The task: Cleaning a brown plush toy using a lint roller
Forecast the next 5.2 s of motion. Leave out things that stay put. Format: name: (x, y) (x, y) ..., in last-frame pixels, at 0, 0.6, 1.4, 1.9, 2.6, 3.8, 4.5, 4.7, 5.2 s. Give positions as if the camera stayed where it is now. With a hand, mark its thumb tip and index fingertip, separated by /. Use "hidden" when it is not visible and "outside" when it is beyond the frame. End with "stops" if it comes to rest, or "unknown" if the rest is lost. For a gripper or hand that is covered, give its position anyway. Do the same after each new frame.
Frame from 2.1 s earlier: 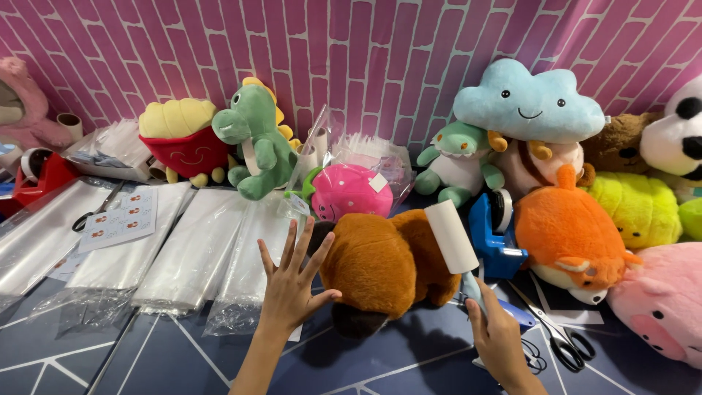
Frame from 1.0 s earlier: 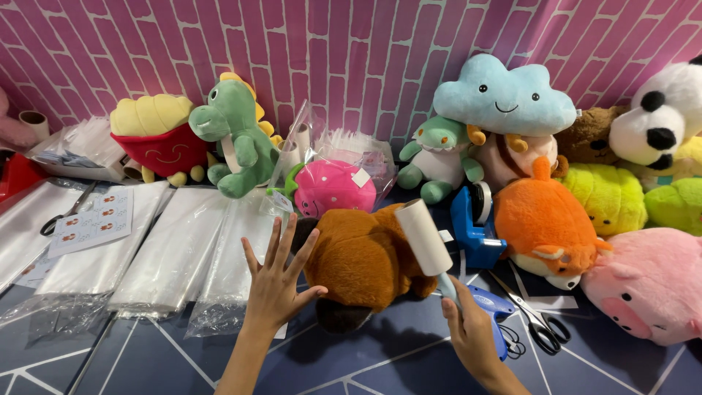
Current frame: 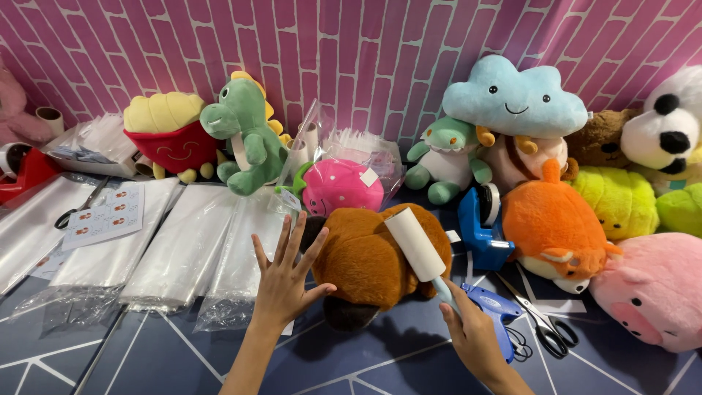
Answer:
white lint roller with light blue handle: (423, 258) (420, 260) (433, 253) (442, 250) (456, 242) (468, 238) (452, 244) (448, 246) (433, 252)
right hand: (444, 306)/(439, 283) (438, 309)/(435, 287) (441, 305)/(440, 279) (454, 303)/(452, 278) (467, 297)/(469, 271) (475, 290)/(479, 266) (465, 294)/(467, 269) (463, 295)/(463, 269) (449, 300)/(448, 274)

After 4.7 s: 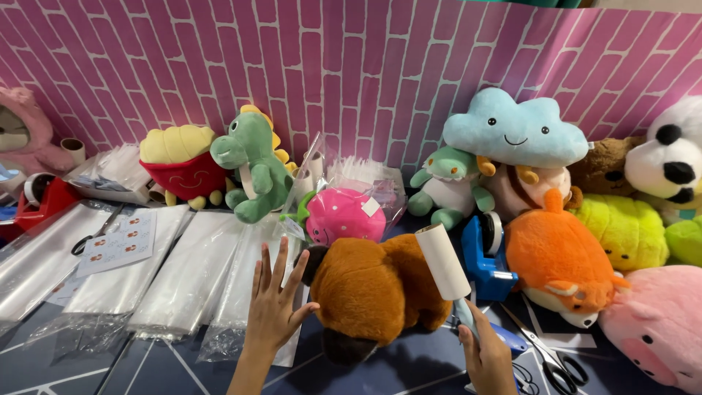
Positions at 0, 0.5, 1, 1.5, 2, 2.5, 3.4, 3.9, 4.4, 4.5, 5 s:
white lint roller with light blue handle: (449, 278) (433, 284) (449, 276) (428, 287) (446, 277) (446, 281) (452, 273) (448, 275) (437, 285) (454, 280) (468, 271)
right hand: (464, 329)/(464, 302) (450, 335)/(449, 306) (464, 328)/(465, 300) (449, 336)/(448, 310) (460, 328)/(461, 303) (462, 335)/(461, 307) (467, 324)/(466, 298) (462, 326)/(461, 302) (456, 335)/(452, 309) (467, 332)/(468, 303) (480, 325)/(479, 299)

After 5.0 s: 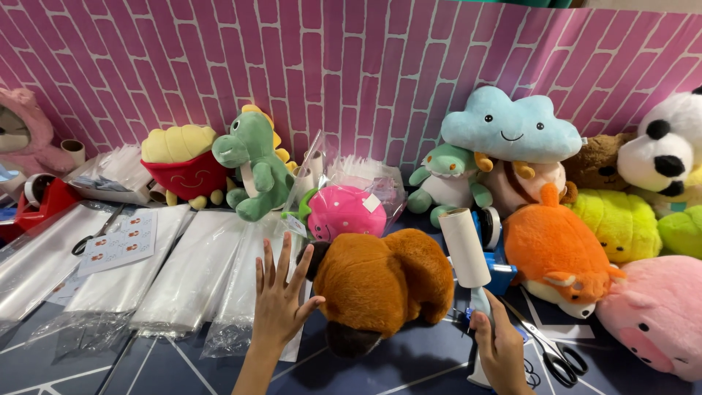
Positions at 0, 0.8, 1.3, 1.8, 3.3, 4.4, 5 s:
white lint roller with light blue handle: (468, 263) (423, 283) (418, 284) (419, 282) (422, 288) (427, 286) (435, 284)
left hand: (326, 301)/(310, 247) (349, 327)/(322, 253) (350, 323)/(323, 254) stops
right hand: (481, 315)/(479, 291) (445, 333)/(444, 304) (437, 336)/(434, 313) (435, 335)/(433, 310) (438, 341)/(439, 312) (442, 339)/(443, 308) (448, 337)/(449, 309)

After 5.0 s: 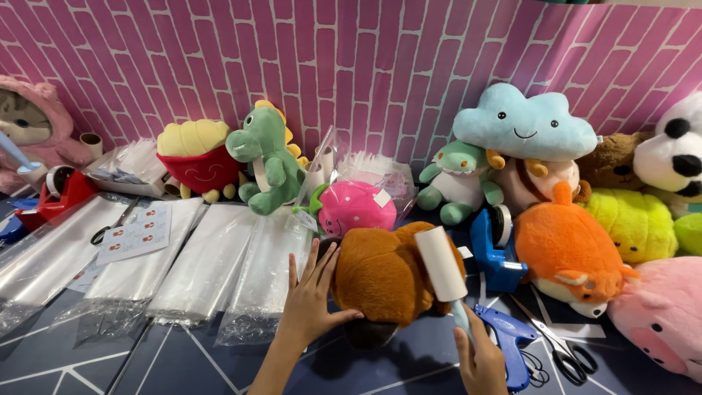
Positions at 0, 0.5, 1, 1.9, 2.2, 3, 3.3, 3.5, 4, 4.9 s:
white lint roller with light blue handle: (446, 280) (435, 283) (438, 280) (462, 271) (459, 273) (474, 269) (474, 270) (473, 270) (475, 269) (458, 275)
left hand: (366, 315)/(337, 248) (366, 314)/(338, 248) (366, 315)/(338, 248) (366, 321)/(338, 247) (357, 313)/(326, 243) (303, 281)/(306, 235) (314, 272)/(304, 234) (322, 276)/(312, 236) (362, 316)/(333, 247) (368, 329)/(339, 249)
right hand: (459, 332)/(461, 304) (450, 333)/(451, 305) (451, 331)/(454, 301) (469, 325)/(475, 298) (466, 326)/(471, 298) (479, 322)/(487, 296) (479, 323)/(486, 295) (478, 322)/(486, 296) (480, 323)/(486, 296) (466, 328)/(471, 301)

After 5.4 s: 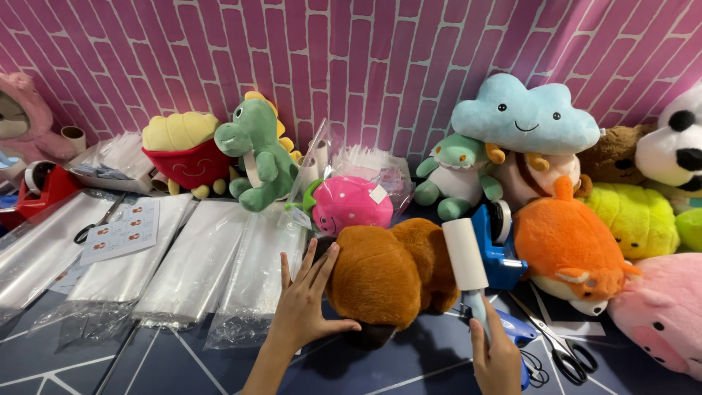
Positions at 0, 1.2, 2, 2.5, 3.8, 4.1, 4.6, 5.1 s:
white lint roller with light blue handle: (468, 270) (439, 281) (454, 276) (447, 279) (436, 283) (460, 272) (472, 271) (451, 276)
right hand: (475, 324)/(481, 297) (452, 334)/(455, 304) (465, 330)/(470, 302) (461, 333)/(462, 304) (452, 333)/(456, 302) (469, 326)/(474, 298) (476, 324)/(484, 294) (465, 330)/(469, 300)

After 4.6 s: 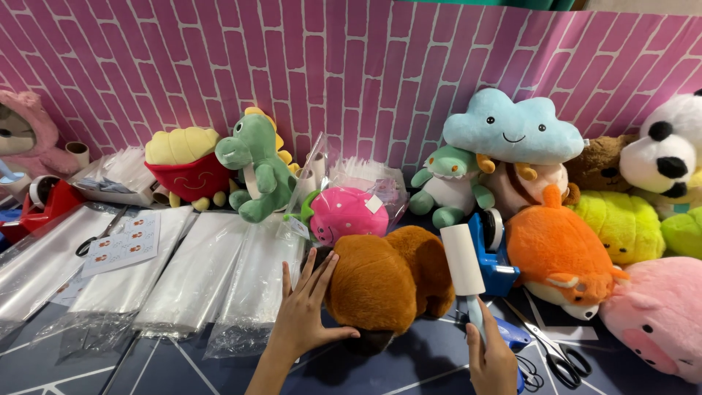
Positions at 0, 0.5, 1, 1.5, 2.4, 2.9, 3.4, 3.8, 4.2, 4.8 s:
white lint roller with light blue handle: (466, 276) (446, 282) (434, 287) (429, 289) (459, 277) (464, 275) (462, 277) (445, 284) (433, 287) (442, 283)
right hand: (471, 328)/(479, 299) (460, 334)/(464, 305) (452, 338)/(453, 308) (447, 341)/(448, 310) (466, 330)/(473, 301) (470, 329)/(478, 300) (468, 330)/(477, 301) (460, 335)/(464, 306) (449, 339)/(453, 307) (457, 336)/(459, 308)

